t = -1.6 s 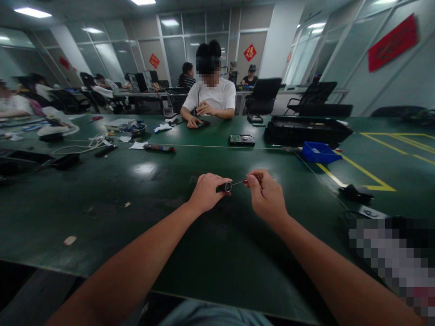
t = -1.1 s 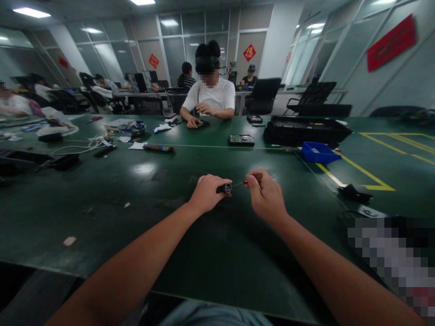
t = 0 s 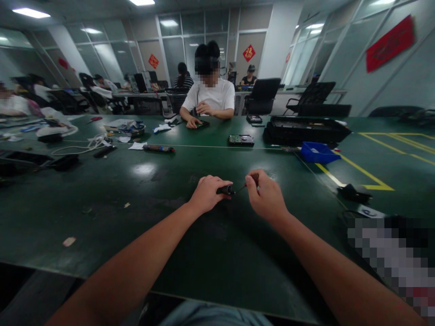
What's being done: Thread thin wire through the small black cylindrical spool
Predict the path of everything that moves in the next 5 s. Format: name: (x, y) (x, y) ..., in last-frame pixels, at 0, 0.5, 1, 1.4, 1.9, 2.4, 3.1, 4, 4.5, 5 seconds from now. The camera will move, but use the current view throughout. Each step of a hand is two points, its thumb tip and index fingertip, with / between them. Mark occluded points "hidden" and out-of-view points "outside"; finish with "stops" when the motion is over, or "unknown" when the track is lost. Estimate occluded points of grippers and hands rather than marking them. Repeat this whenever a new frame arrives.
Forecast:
black cylindrical housing with silver rim: (224, 190) (219, 180) (220, 181) (220, 182) (223, 190) (225, 190) (226, 189) (222, 186) stops
thin screwdriver with red handle: (247, 185) (252, 184) (252, 195) (248, 193) (243, 189) (247, 185) (251, 182) (250, 182) (246, 180) (251, 185)
small round black and silver insert: (232, 192) (227, 191) hidden hidden hidden (232, 189) (231, 188) (226, 185) stops
left hand: (229, 197)/(232, 184) (227, 185)/(224, 173) (227, 185)/(225, 174) (228, 186)/(227, 175) (234, 195)/(236, 184) (235, 197)/(237, 183) (235, 197)/(237, 184) (230, 191)/(231, 179) stops
right hand: (247, 177)/(245, 179) (245, 180)/(241, 181) (228, 193)/(227, 193) (231, 200)/(227, 203) (234, 188)/(229, 187) (233, 187)/(238, 183) (241, 182)/(241, 177) (251, 172)/(248, 177) (249, 176)/(246, 175) (239, 182)/(249, 190)

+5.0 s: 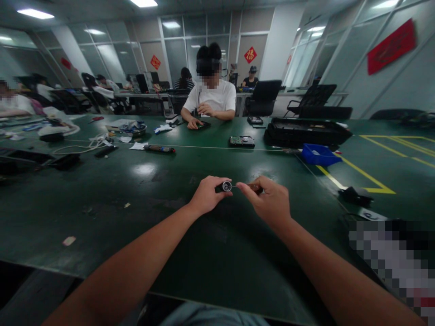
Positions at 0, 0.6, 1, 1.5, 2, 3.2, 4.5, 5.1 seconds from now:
right hand: (239, 184)/(249, 192) (250, 178)/(247, 175) (263, 169)/(257, 173) (256, 175)/(251, 175) (243, 179)/(252, 189) (259, 171)/(254, 174) (243, 186)/(240, 183) (254, 175)/(248, 177)

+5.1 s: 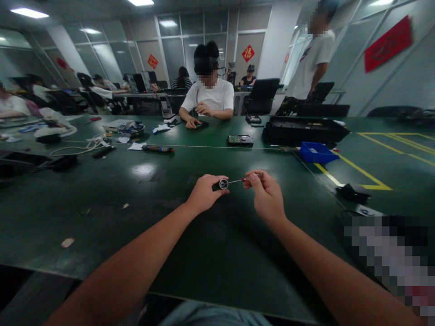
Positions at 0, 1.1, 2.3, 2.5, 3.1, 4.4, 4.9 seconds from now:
right hand: (251, 174)/(246, 176) (240, 173)/(241, 176) (254, 168)/(249, 173) (252, 169)/(247, 174) (242, 179)/(239, 180) (246, 171)/(246, 178) (245, 177)/(242, 178)

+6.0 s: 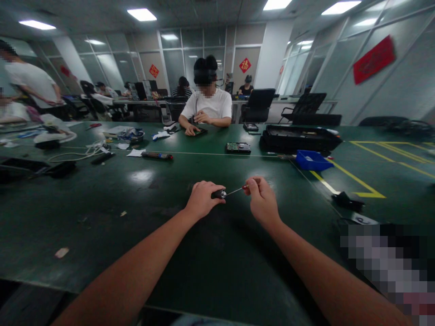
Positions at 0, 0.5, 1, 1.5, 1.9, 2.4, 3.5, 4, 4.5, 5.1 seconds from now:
thin screwdriver with red handle: (245, 187) (246, 188) (258, 190) (251, 203) (239, 194) (239, 193) (280, 270) (266, 234) (258, 211) (248, 184)
left hand: (224, 201)/(225, 189) (225, 203)/(226, 190) (227, 200)/(226, 188) (224, 193)/(222, 183) (225, 196)/(225, 185) (231, 203)/(232, 191) stops
right hand: (251, 179)/(246, 183) (250, 180)/(246, 184) (248, 179)/(249, 185) (225, 198)/(225, 199) (231, 193)/(224, 192) (229, 193)/(227, 192) (233, 264)/(218, 242) unknown

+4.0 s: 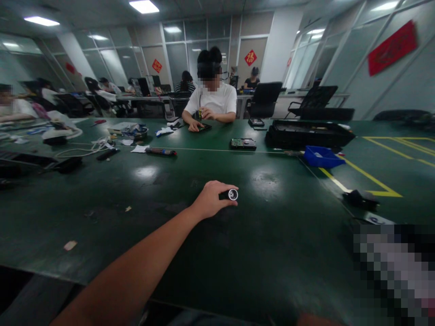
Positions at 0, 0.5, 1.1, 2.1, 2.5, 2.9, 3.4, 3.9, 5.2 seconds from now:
thin screwdriver with red handle: (281, 236) (269, 210) (256, 181) (252, 184) (258, 182) (251, 186) (252, 191) stops

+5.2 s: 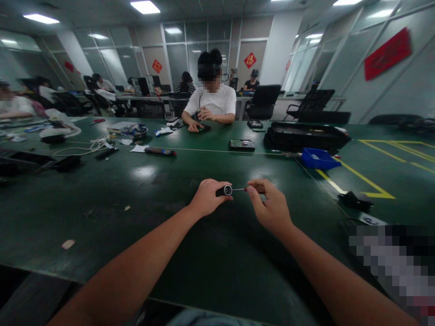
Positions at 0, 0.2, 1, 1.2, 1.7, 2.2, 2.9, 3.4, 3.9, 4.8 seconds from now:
thin screwdriver with red handle: (249, 189) (249, 191) (256, 183) (265, 184) hidden hidden (248, 195) (253, 189) (254, 185) (250, 191)
small round black and silver insert: (228, 190) (229, 191) (250, 206) (250, 206) (252, 203) (238, 199) (235, 196) (234, 198) (226, 188) (227, 189)
left hand: (233, 198)/(232, 185) (233, 198)/(232, 186) (231, 197)/(231, 186) (231, 196)/(231, 186) (232, 197)/(231, 186) (234, 199)/(235, 188) (239, 207)/(241, 194) (238, 208)/(240, 193) (231, 195)/(230, 183) (233, 197)/(232, 185)
right hand: (249, 187)/(247, 185) (252, 185)/(247, 186) (262, 177)/(259, 180) (268, 176)/(265, 178) (245, 206)/(250, 203) (241, 202)/(233, 201) (236, 196)/(236, 193) (241, 192)/(242, 186) (256, 180)/(251, 180) (245, 188)/(255, 199)

